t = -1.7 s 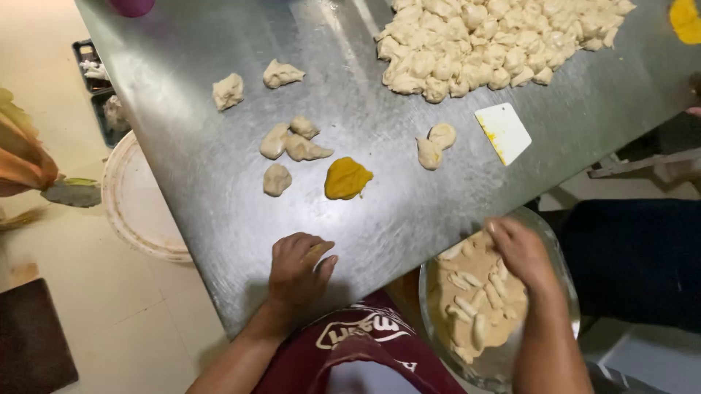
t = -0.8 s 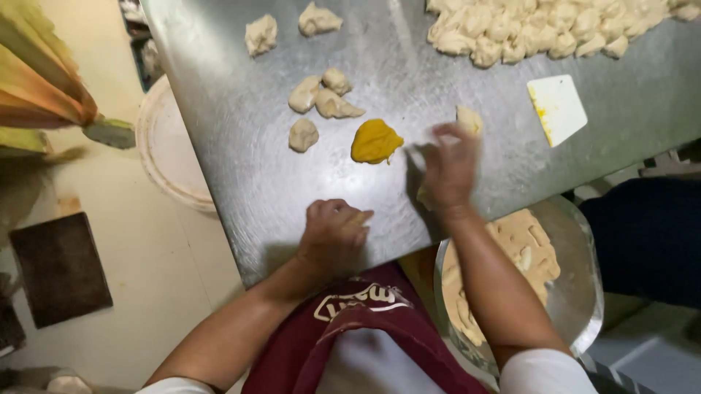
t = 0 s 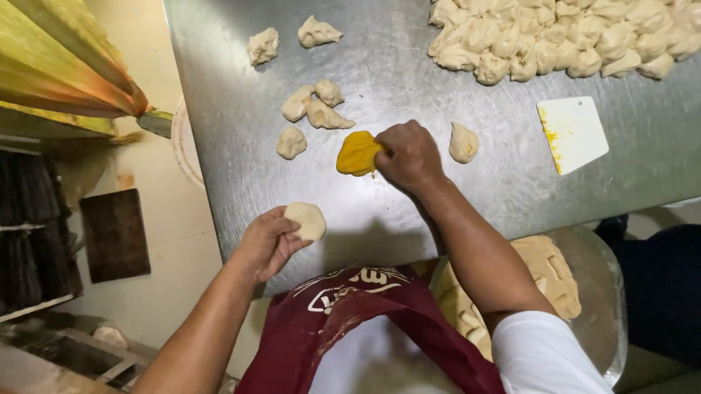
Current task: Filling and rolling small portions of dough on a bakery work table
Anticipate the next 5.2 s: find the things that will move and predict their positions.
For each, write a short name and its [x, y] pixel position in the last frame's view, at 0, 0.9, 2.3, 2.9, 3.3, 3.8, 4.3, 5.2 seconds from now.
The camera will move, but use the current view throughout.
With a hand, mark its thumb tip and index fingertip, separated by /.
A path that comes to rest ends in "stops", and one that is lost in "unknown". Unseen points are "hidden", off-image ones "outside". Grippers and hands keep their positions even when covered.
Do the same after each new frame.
pale dough portion: [305, 221] [370, 206] [395, 199] [407, 205] [411, 206] [413, 213] [410, 207] hidden
left hand: [298, 227]/[302, 213] [380, 206]/[382, 184] [419, 255]/[419, 217] [388, 260]/[397, 229] [397, 251]/[396, 230] [418, 197]/[423, 176] [395, 241]/[404, 215] [286, 243]/[289, 231]
right hand: [379, 152]/[376, 142] [393, 198]/[395, 194] [386, 152]/[381, 138] [405, 248]/[409, 231] [402, 246]/[407, 231] [423, 198]/[426, 181] [407, 229]/[407, 217] [349, 239]/[380, 206]

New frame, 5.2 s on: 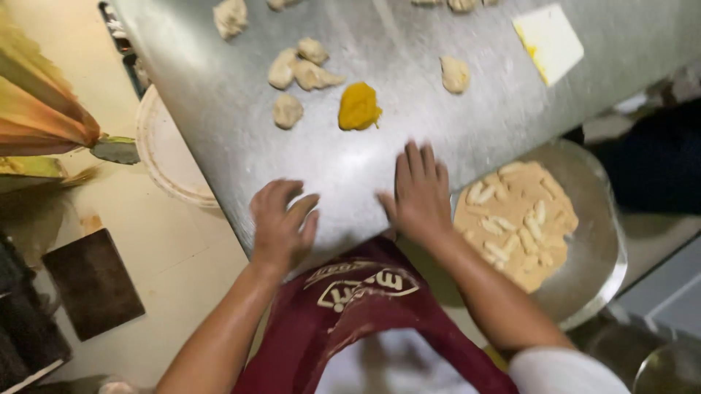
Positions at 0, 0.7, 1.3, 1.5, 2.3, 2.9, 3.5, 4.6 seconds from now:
pale dough portion: [455, 74] [455, 74] [455, 74] [464, 77] [210, 209] [308, 169] [388, 129] [444, 139]
left hand: [316, 210]/[316, 198] [357, 196]/[361, 186] [432, 117]/[423, 132] [461, 72]/[473, 18] [206, 218]/[198, 197] [302, 165]/[296, 158] [382, 126]/[379, 110] [449, 161]/[453, 121]
right hand: [377, 193]/[400, 154] [415, 178]/[416, 157] [437, 43]/outside outside [367, 111]/[369, 92] [412, 84]/[417, 57] [437, 120]/[428, 73] [459, 136]/[455, 126]

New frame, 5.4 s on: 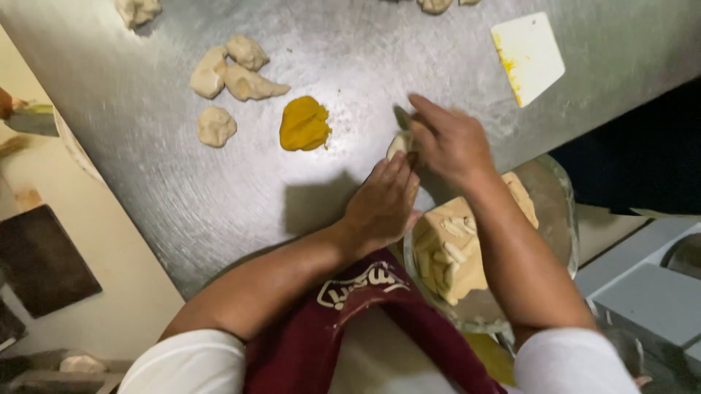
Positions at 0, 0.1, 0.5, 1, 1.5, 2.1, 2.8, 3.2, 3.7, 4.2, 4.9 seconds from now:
pale dough portion: [399, 148] [387, 156] [392, 154] [409, 150] [417, 162] [396, 180] [386, 181] [376, 199] [431, 219] hidden hidden
pale dough portion: [216, 126] [216, 126] [216, 126] [216, 126] [216, 126] [216, 126] [216, 126] [216, 126] [216, 126] [209, 126] [239, 190]
left hand: [420, 210]/[418, 170] [423, 212]/[417, 167] [400, 215]/[406, 183] [386, 212]/[393, 184] [411, 178]/[411, 164] [392, 207]/[401, 175] [382, 230]/[386, 193] [240, 238]/[237, 225] [202, 217]/[206, 199] [89, 270]/[80, 254] [314, 237]/[314, 224]
right hand: [412, 128]/[410, 96] [371, 118]/[372, 85] [401, 126]/[401, 119] [398, 208]/[399, 185] [436, 193]/[437, 189] [407, 189]/[402, 175] [403, 187]/[396, 185] [363, 204]/[376, 157] [435, 234]/[440, 198] [178, 150]/[180, 149] [296, 194]/[312, 145]

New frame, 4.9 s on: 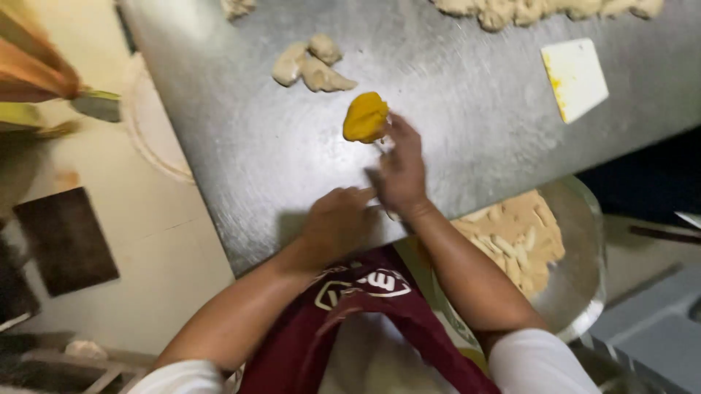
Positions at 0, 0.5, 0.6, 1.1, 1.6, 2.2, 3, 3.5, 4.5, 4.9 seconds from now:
pale dough portion: [301, 164] [316, 205] [308, 202] [371, 174] [430, 152] [443, 143] [451, 147] [452, 150] [434, 150] [426, 151]
left hand: [370, 211]/[370, 201] [314, 211]/[319, 193] [311, 203]/[311, 189] [366, 167]/[372, 157] [441, 182]/[415, 122] [453, 181]/[457, 154] [435, 202]/[442, 174] [451, 192]/[436, 188] [413, 218]/[418, 201] [336, 182]/[337, 169]
right hand: [360, 167]/[380, 126] [379, 137]/[380, 124] [396, 117]/[395, 111] [401, 180]/[373, 149] [445, 168]/[446, 140] [460, 150]/[461, 114] [439, 195]/[446, 172] [464, 185]/[462, 170] [425, 134]/[445, 112] [427, 104]/[458, 65]

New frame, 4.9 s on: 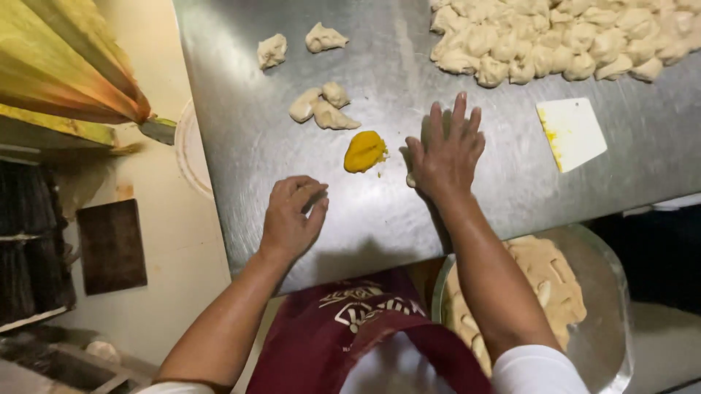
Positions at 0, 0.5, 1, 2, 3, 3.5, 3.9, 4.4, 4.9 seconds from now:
pale dough portion: [335, 94] [335, 94] [426, 157] [406, 192] [368, 167] [398, 165] [428, 184] [437, 177] [435, 179]
left hand: [324, 202]/[325, 190] [257, 159]/[256, 143] [240, 168]/[241, 155] [403, 183]/[405, 176] [363, 151]/[371, 147] [402, 167]/[403, 142] [432, 190]/[432, 169] [444, 227]/[453, 184] [429, 248]/[441, 205]
right hand: [408, 138]/[436, 105] [449, 173]/[454, 155] [403, 177]/[411, 154] [459, 103]/[415, 91] [372, 163]/[358, 141] [409, 191]/[409, 153] [436, 189]/[439, 175] [452, 181]/[440, 146] [406, 129]/[416, 94]

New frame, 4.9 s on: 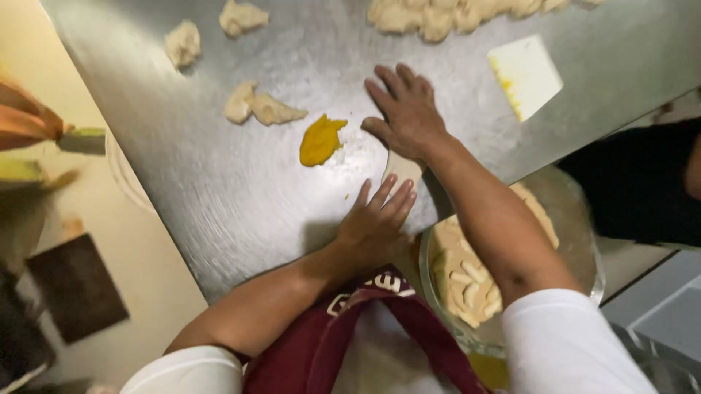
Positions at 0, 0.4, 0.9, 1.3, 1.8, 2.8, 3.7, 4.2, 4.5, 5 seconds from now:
pale dough portion: [403, 166] [403, 170] [407, 174] [416, 171] [402, 184] hidden [471, 253] hidden hidden hidden
yellow filling lump: [321, 141] [321, 141] [321, 141] [321, 141] [321, 141] [338, 137] [362, 185] [372, 159] [351, 182] [351, 182]
white plastic dough scraper: [525, 76] [525, 76] [525, 76] [525, 76] [525, 76] [525, 76] [525, 76] [511, 63] [513, 92] [297, 164]
left hand: [410, 239]/[414, 194] [381, 227]/[390, 197] [397, 228]/[401, 202] [422, 161]/[425, 131] [399, 202]/[405, 168] [327, 119]/[308, 84] [364, 236]/[371, 185] [394, 191]/[398, 145] [325, 210]/[327, 183] [264, 236]/[230, 191]
right hand: [363, 122]/[367, 81] [392, 228]/[399, 206] [399, 217]/[401, 200] [427, 164]/[432, 141] [416, 185]/[415, 172] [358, 160]/[389, 132] [467, 260]/[476, 239] [506, 82]/[561, 45] [505, 84]/[523, 67] [298, 173]/[294, 155]

